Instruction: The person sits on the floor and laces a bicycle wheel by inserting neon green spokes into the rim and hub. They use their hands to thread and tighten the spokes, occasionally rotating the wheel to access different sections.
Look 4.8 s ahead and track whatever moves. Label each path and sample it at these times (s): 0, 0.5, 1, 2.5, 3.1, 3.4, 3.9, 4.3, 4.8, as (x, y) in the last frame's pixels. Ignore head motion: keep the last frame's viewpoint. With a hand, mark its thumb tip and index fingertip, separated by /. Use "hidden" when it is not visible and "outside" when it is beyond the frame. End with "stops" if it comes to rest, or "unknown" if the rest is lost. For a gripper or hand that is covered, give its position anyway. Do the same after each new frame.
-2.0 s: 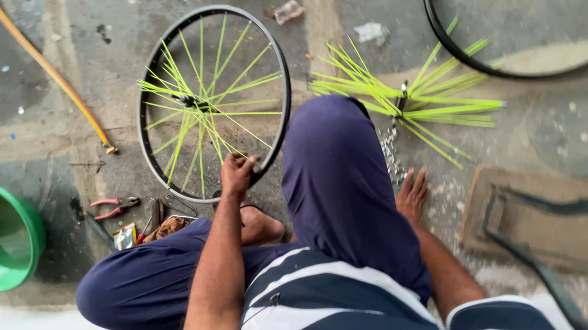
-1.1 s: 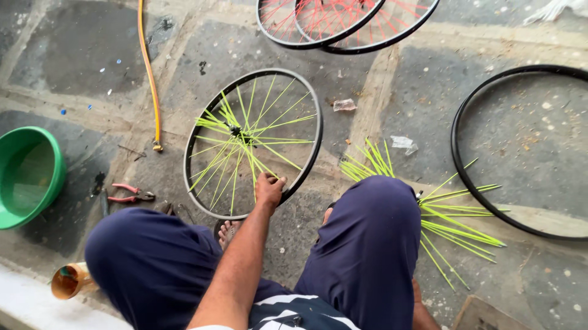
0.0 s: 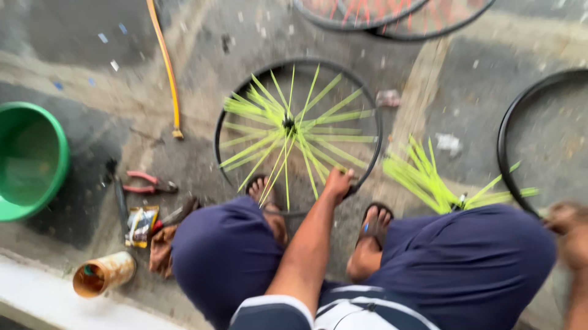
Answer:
black bicycle wheel with neon green spokes: (296, 135) (296, 123) (300, 124) (301, 124) (302, 124) (300, 124) (298, 123) (296, 118) (296, 118)
left hand: (354, 173)/(350, 172) (359, 162)/(353, 162) (359, 163)/(354, 164) (361, 162)/(357, 164) (361, 163)/(357, 164) (359, 163)/(356, 163) (357, 162)/(353, 162) (352, 159)/(347, 152) (358, 163)/(357, 163)

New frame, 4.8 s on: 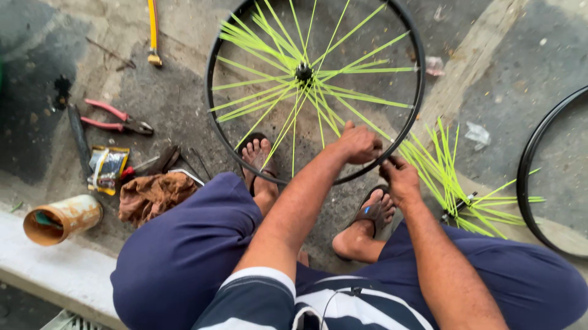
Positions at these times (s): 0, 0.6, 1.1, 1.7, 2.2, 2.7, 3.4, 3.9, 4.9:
black bicycle wheel with neon green spokes: (312, 78) (311, 80) (312, 78) (311, 74) (312, 75) (313, 77) (307, 87) (300, 91) (300, 84)
left hand: (377, 156)/(375, 154) (380, 150)/(375, 149) (381, 150)/(377, 148) (380, 150)/(378, 147) (380, 150)/(378, 148) (349, 131)/(331, 124) (353, 160)/(346, 156) (364, 158)/(355, 147) (362, 153)/(356, 145)
right hand: (383, 162)/(382, 159) (386, 163)/(383, 153) (385, 160)/(383, 153) (385, 161)/(382, 152) (385, 158)/(382, 153) (386, 156)/(382, 156) (380, 163)/(378, 165) (374, 171)/(377, 171) (372, 171)/(381, 167)

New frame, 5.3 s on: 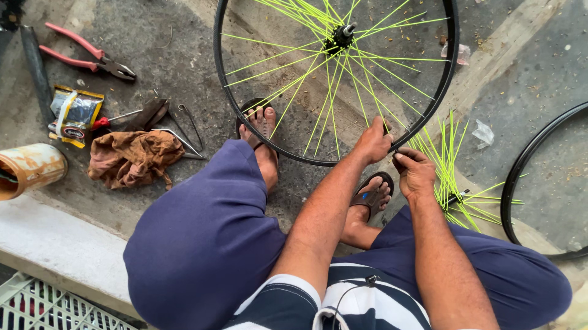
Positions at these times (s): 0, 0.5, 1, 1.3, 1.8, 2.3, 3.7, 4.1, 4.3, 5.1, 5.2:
black bicycle wheel with neon green spokes: (337, 44) (338, 45) (337, 43) (339, 47) (352, 44) (341, 44) (339, 48) (341, 47) (338, 50) (339, 50) (336, 54)
left hand: (391, 136)/(385, 126) (391, 136)/(385, 126) (395, 139)/(385, 126) (395, 141)/(385, 127) (403, 139)/(408, 130) (391, 146)/(401, 134) (391, 145)/(402, 134) (387, 98)/(385, 90) (344, 73)/(334, 77) (299, 57)/(280, 62) (318, 87)/(301, 92)
right hand: (400, 156)/(403, 150) (395, 151)/(405, 147) (394, 151)/(398, 144) (394, 153)/(399, 146) (397, 151)/(402, 145) (388, 152)/(394, 144) (382, 157)/(381, 151) (386, 147)/(384, 145) (397, 140)/(394, 138) stops

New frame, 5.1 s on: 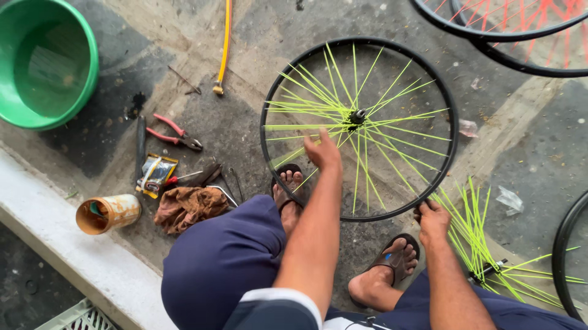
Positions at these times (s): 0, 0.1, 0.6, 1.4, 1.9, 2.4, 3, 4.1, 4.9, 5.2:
left hand: (325, 132)/(311, 136) (341, 154)/(329, 158) (395, 198)/(384, 192) (405, 194)/(399, 190) (404, 192)/(399, 189) (406, 192)/(398, 190) (407, 199)/(413, 192) (407, 205)/(414, 188) (408, 190)/(408, 191) (408, 192)/(407, 194)
right hand: (420, 200)/(419, 197) (417, 201)/(416, 199) (414, 205)/(414, 201) (412, 210)/(415, 205) (412, 207)/(415, 204) (412, 206)/(416, 203) (411, 207)/(415, 202) (416, 211)/(417, 203) (410, 208)/(408, 203) (407, 208)/(406, 206)

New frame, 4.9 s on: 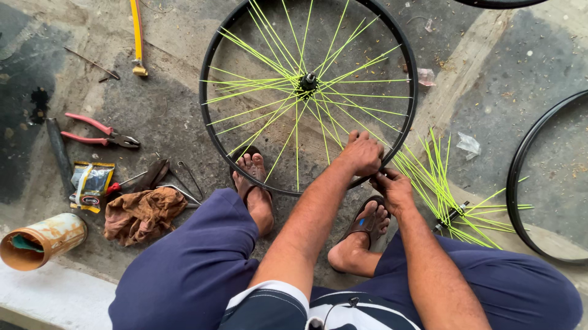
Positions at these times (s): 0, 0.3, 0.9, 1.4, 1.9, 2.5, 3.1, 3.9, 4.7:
left hand: (375, 161)/(375, 161) (375, 162)/(374, 163) (343, 158)/(337, 159) (363, 165)/(357, 157) (369, 159)/(361, 151) (368, 159)/(361, 151) (364, 156)/(361, 153) (374, 170)/(378, 154) (369, 174)/(377, 156)

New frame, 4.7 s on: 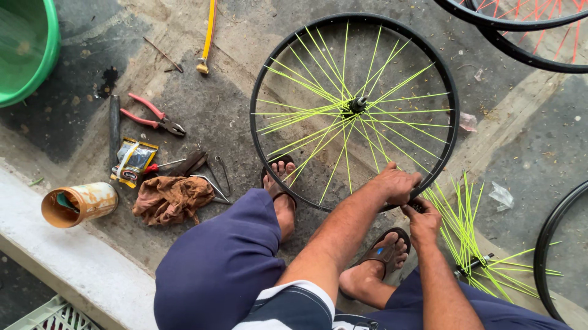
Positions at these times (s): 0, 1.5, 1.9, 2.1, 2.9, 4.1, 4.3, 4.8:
left hand: (403, 202)/(413, 186) (375, 137)/(378, 133) (354, 152)/(350, 148) (363, 134)/(357, 132) (345, 151)/(337, 155) (401, 185)/(393, 181) stops
right hand: (403, 206)/(408, 198) (397, 202)/(398, 208) (398, 200)/(400, 208) (402, 199)/(403, 207) (403, 198)/(404, 206) (415, 206)/(419, 203) (417, 204)/(419, 205) (411, 204)/(413, 200)

